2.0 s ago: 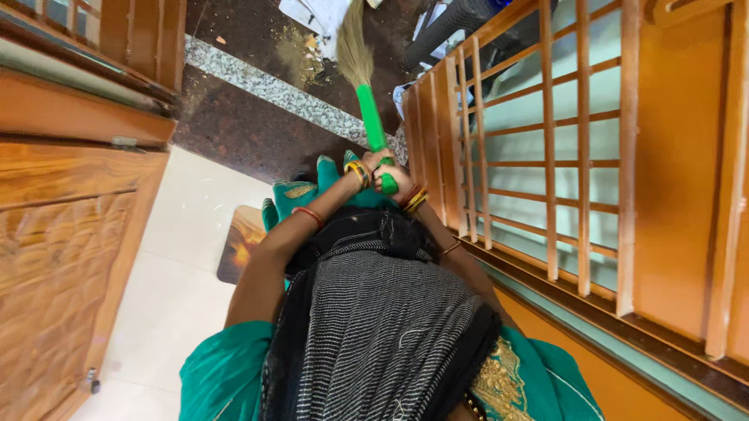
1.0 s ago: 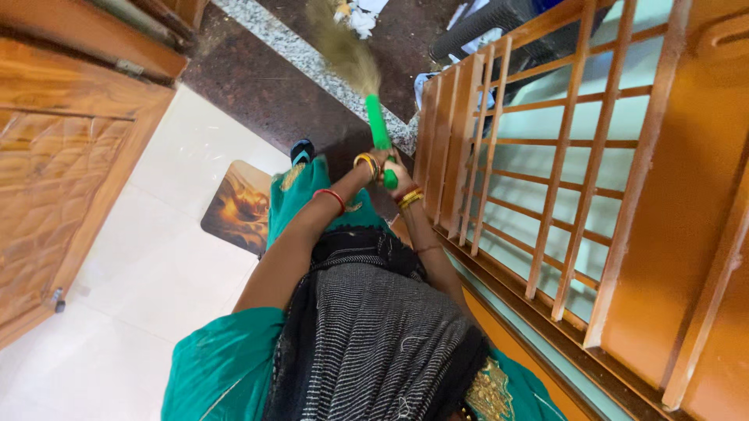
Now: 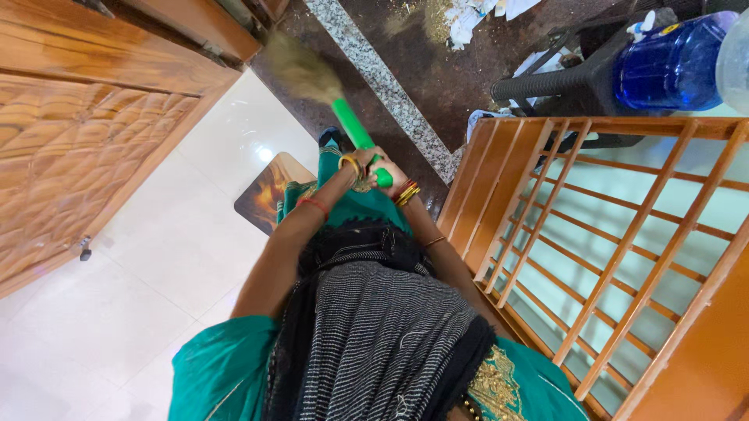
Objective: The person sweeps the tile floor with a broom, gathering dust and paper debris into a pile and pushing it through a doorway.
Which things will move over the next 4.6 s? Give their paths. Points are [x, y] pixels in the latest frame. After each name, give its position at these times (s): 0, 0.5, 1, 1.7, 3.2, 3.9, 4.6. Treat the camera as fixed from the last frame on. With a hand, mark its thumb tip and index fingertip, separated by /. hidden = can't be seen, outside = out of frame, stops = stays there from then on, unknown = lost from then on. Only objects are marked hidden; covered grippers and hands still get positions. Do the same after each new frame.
grass broom with green handle: [339, 108] [383, 93] [407, 135] [351, 81] outside outside outside
left hand: [388, 151]/[384, 158] [411, 176]/[407, 171] [437, 194]/[435, 202] [396, 139]/[391, 145] [414, 6]/[404, 1] outside outside
right hand: [366, 166]/[364, 158] [393, 199]/[410, 164] [415, 200]/[415, 195] [368, 161]/[367, 153] outside outside outside

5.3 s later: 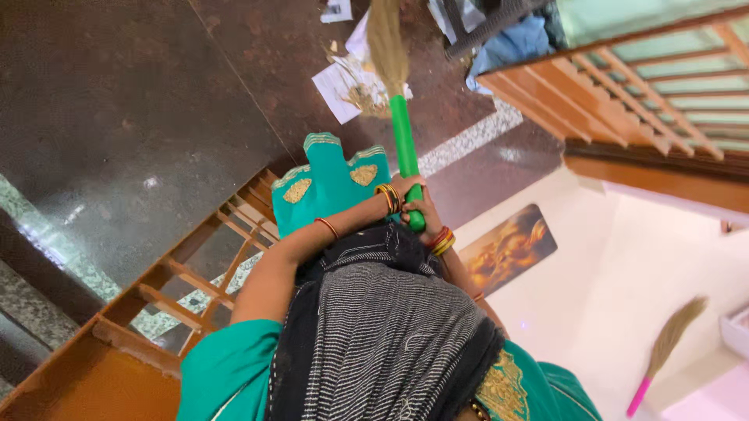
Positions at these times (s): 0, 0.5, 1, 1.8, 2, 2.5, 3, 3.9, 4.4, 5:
grass broom with green handle: [398, 105] [411, 197] [392, 136] [392, 119] [399, 119] [345, 152] [290, 13] [327, 100] outside [328, 74]
pile of paper scraps and dust: [360, 84] [360, 84] [353, 62] [342, 60] [322, 39] [322, 39] outside outside stops
left hand: [422, 177]/[418, 183] [423, 253]/[413, 256] [407, 201]/[398, 205] [412, 179]/[405, 179] [413, 197]/[410, 198] [377, 211]/[379, 224] [306, 80]/[303, 93] [338, 153]/[340, 159] [331, 57]/[327, 68] [335, 140]/[325, 154]
right hand: [407, 204]/[411, 183] [399, 260]/[402, 249] [391, 227]/[398, 209] [394, 204]/[398, 186] [392, 226]/[401, 201] [357, 219]/[351, 212] [278, 95]/[290, 82] [309, 153]/[311, 156] [303, 72]/[313, 61] [305, 137]/[307, 140]

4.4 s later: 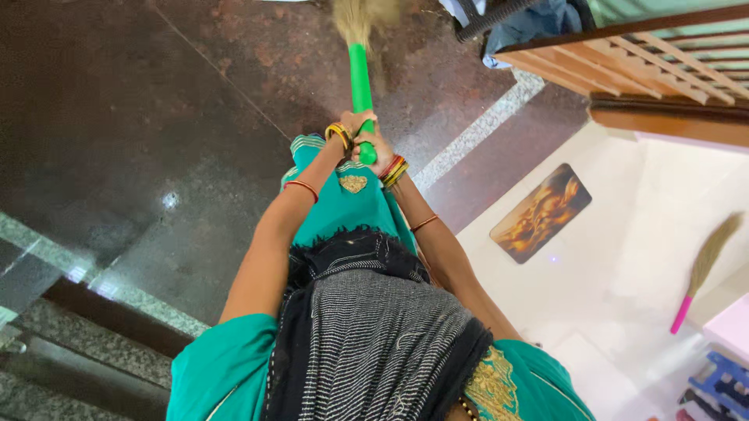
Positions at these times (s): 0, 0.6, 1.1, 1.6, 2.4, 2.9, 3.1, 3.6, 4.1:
grass broom with green handle: [357, 54] [375, 128] [328, 23] [349, 108] outside outside outside outside outside
left hand: [376, 113]/[371, 120] [392, 186]/[384, 198] [362, 104]/[354, 108] [412, 180]/[413, 179] outside [413, 51]/[404, 61] outside outside [299, 13]/[311, 31]
right hand: [358, 139]/[363, 124] [369, 194]/[370, 196] [346, 124]/[350, 112] [403, 209]/[403, 166] outside [383, 52]/[383, 45] outside outside [277, 33]/outside

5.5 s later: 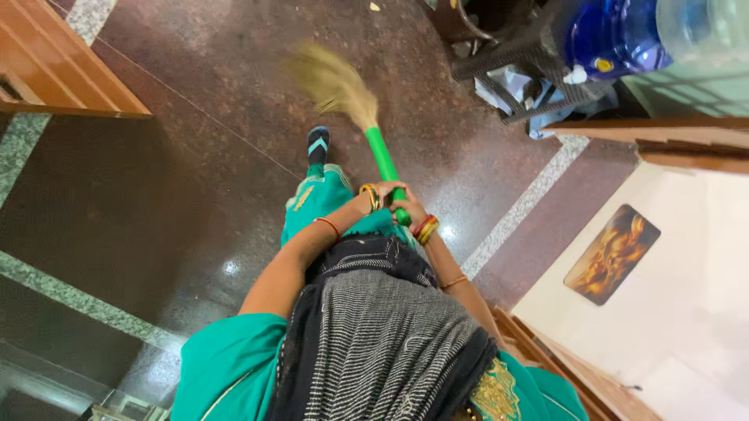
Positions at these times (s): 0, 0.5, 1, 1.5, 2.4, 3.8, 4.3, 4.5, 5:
grass broom with green handle: [372, 133] [284, 62] [297, 13] [333, 45] [403, 178] [378, 125] [408, 155] [442, 172] [513, 255]
left hand: [412, 183]/[410, 190] [346, 135]/[348, 137] [345, 58]/[347, 72] [366, 125]/[370, 131] [378, 250]/[376, 250] [362, 165]/[354, 175] [403, 180]/[389, 187] [441, 202]/[430, 209] [486, 269]/[472, 262]
right hand: [392, 206]/[393, 184] [338, 169]/[343, 127] [325, 81]/[327, 63] [347, 151]/[363, 118] [350, 257]/[376, 238] [333, 157]/[345, 153] [403, 168]/[388, 168] [431, 198]/[427, 194] [470, 260]/[481, 262]

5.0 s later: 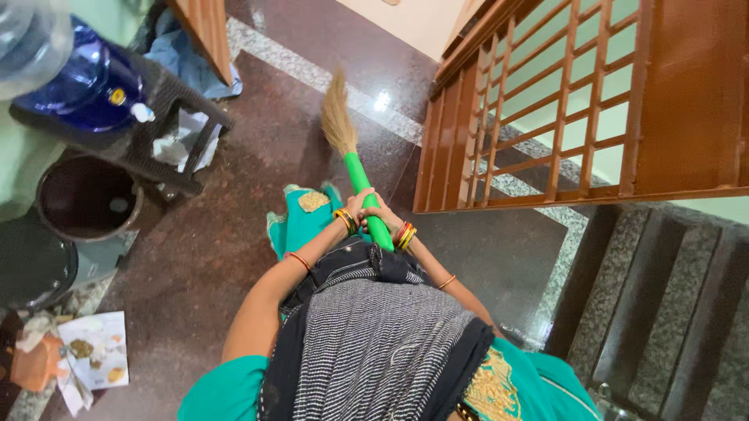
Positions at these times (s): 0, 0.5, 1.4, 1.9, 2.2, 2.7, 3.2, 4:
grass broom with green handle: [351, 159] [374, 104] outside outside outside outside outside outside
left hand: [372, 184]/[367, 200] [393, 124]/[380, 139] outside/[392, 12] outside outside outside outside outside
right hand: [362, 212]/[366, 191] [378, 140]/[379, 129] [386, 15]/[386, 7] outside outside outside outside outside

